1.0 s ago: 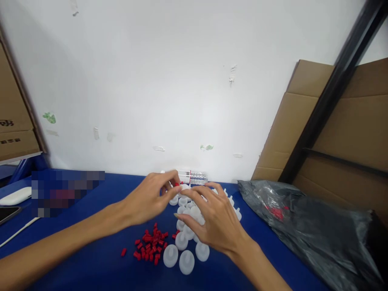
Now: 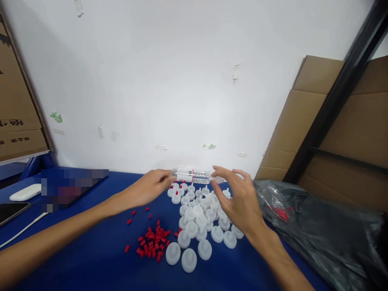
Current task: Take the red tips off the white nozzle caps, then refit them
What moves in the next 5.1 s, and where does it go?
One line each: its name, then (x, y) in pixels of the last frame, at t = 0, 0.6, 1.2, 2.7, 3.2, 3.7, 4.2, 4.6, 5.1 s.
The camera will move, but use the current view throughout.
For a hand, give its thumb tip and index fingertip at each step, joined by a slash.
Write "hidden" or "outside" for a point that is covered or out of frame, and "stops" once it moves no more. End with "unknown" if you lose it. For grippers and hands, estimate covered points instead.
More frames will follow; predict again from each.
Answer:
white nozzle cap: (218, 179) (184, 239) (182, 249) stops
white nozzle cap: (172, 193) (172, 193) (172, 194) (211, 182) (214, 203) (214, 225) (212, 231) stops
small red tip: (172, 187) (172, 187) (171, 188) hidden hidden hidden hidden (161, 212) (161, 212)
left hand: (178, 176)/(167, 189) (167, 200)/(168, 203) (168, 203)/(167, 205) (176, 170)/(163, 186) (163, 205)/(164, 210) (158, 213)/(164, 213) (161, 215)/(165, 213) (170, 188)/(174, 187) (163, 186)/(171, 177)
right hand: (217, 181)/(212, 178) (183, 232)/(185, 236) (180, 244)/(181, 241) (211, 187)/(205, 180) (210, 203)/(213, 203) (211, 220)/(214, 224) (211, 227)/(211, 230) (208, 217)/(210, 220) (210, 194)/(212, 205)

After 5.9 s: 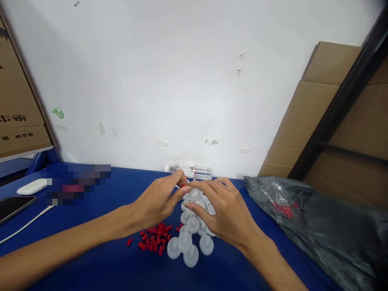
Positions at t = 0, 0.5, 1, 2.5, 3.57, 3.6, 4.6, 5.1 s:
white nozzle cap: (194, 192) (228, 174) (231, 217) (227, 223) stops
white nozzle cap: (178, 195) (178, 195) (178, 195) (178, 196) (225, 174) (226, 175) (223, 219) (219, 221)
small red tip: (183, 185) hidden hidden hidden hidden hidden hidden (164, 203)
small red tip: (178, 190) (178, 190) (178, 190) (178, 192) hidden hidden (177, 203) (177, 203)
left hand: (188, 187)/(184, 192) (179, 175)/(168, 188) (167, 184)/(169, 186) (178, 191)/(178, 194) (180, 183)/(172, 195) (180, 185)/(172, 196) (178, 193)/(179, 191) (171, 184)/(178, 177)
right hand: (187, 205)/(187, 187) (224, 177)/(224, 174) (228, 216)/(230, 216) (216, 185)/(215, 190) (223, 178)/(219, 173) (223, 178)/(220, 174) (217, 217)/(220, 218) (217, 188)/(220, 200)

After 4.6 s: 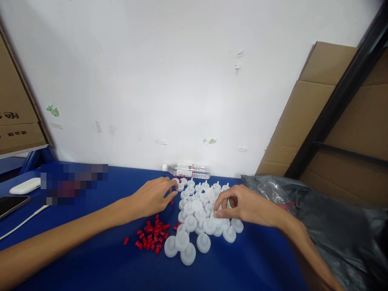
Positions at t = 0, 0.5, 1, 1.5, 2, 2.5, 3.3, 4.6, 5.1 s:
white nozzle cap: (176, 182) (176, 182) (169, 184) (192, 200) (227, 172) (209, 203) (210, 207) stops
small red tip: hidden hidden (168, 179) hidden hidden hidden (172, 204) stops
left hand: (175, 192)/(177, 190) (169, 183)/(176, 176) (170, 181)/(171, 183) (185, 195)/(178, 202) (175, 167)/(164, 182) (172, 197)/(171, 201) (176, 194)/(175, 197) (176, 194)/(175, 198) (175, 188)/(182, 180)
right hand: (214, 215)/(217, 216) (214, 186)/(218, 199) (213, 181)/(213, 188) (186, 207)/(185, 196) (222, 174)/(219, 170) (206, 198)/(209, 199) (206, 203)/(210, 206) (206, 203)/(211, 203) (207, 189)/(212, 195)

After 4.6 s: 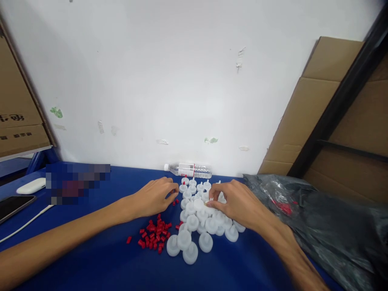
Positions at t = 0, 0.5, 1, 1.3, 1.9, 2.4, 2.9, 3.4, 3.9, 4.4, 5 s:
white nozzle cap: (183, 188) (183, 188) (176, 191) (183, 181) (204, 185) (224, 188) (230, 192) (236, 201) (233, 205) (234, 206) hidden
white nozzle cap: (185, 180) (185, 180) (185, 180) (185, 180) (185, 180) (185, 180) (185, 180) (185, 180) (185, 180) (187, 181) (203, 176)
small red tip: (184, 183) (184, 183) (176, 184) (177, 177) hidden hidden hidden hidden hidden hidden hidden
small red tip: (185, 175) (185, 175) (185, 175) (185, 175) (185, 175) (185, 175) (185, 175) (185, 175) (185, 175) (186, 175) (195, 167)
left hand: (178, 193)/(177, 197) (176, 187)/(184, 179) (175, 187)/(178, 186) (181, 181)/(176, 182) (182, 177)/(169, 194) (173, 199)/(173, 202) (172, 200)/(176, 203) (177, 195)/(176, 200) (176, 193)/(175, 198) (182, 180)/(186, 174) (200, 171)/(194, 175)
right hand: (208, 202)/(213, 202) (209, 188)/(214, 195) (214, 182)/(216, 189) (205, 191)/(201, 176) (209, 187)/(205, 181) (221, 185)/(224, 187) (230, 186)/(232, 190) (235, 193)/(236, 196) (234, 199)/(235, 201) (229, 182)/(231, 188) (208, 193)/(208, 168)

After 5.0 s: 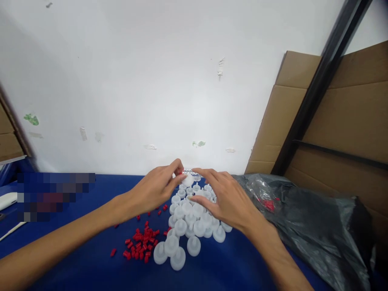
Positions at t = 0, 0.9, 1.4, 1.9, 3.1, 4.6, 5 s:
white nozzle cap: (188, 180) (213, 190) (213, 202) (213, 205) hidden hidden hidden
left hand: (186, 175)/(180, 180) (159, 199)/(155, 202) (160, 202)/(153, 201) unknown
right hand: (193, 197)/(193, 172) (211, 185)/(214, 187) (209, 193)/(214, 198) (215, 173)/(221, 188) (228, 195)/(229, 188) (225, 189)/(229, 195) (227, 181)/(232, 188)

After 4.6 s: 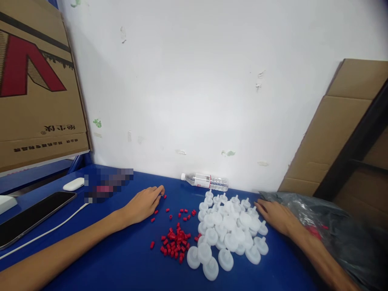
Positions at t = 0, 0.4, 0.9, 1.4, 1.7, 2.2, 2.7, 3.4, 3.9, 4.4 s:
left hand: (160, 196)/(163, 197) (160, 194)/(164, 190) (154, 186)/(153, 202) (160, 186)/(161, 198) (156, 187)/(163, 187) (160, 200)/(161, 200) (155, 196)/(156, 189) (159, 198)/(160, 191) (146, 201)/(149, 207) (165, 194)/(169, 187)
right hand: (256, 204)/(259, 211) (259, 195)/(264, 204) (270, 195)/(268, 206) (268, 189)/(265, 194) (277, 200)/(260, 181) (274, 201)/(260, 194) (273, 201)/(266, 204) (272, 202)/(268, 207) (273, 202)/(266, 207) (264, 196)/(251, 192)

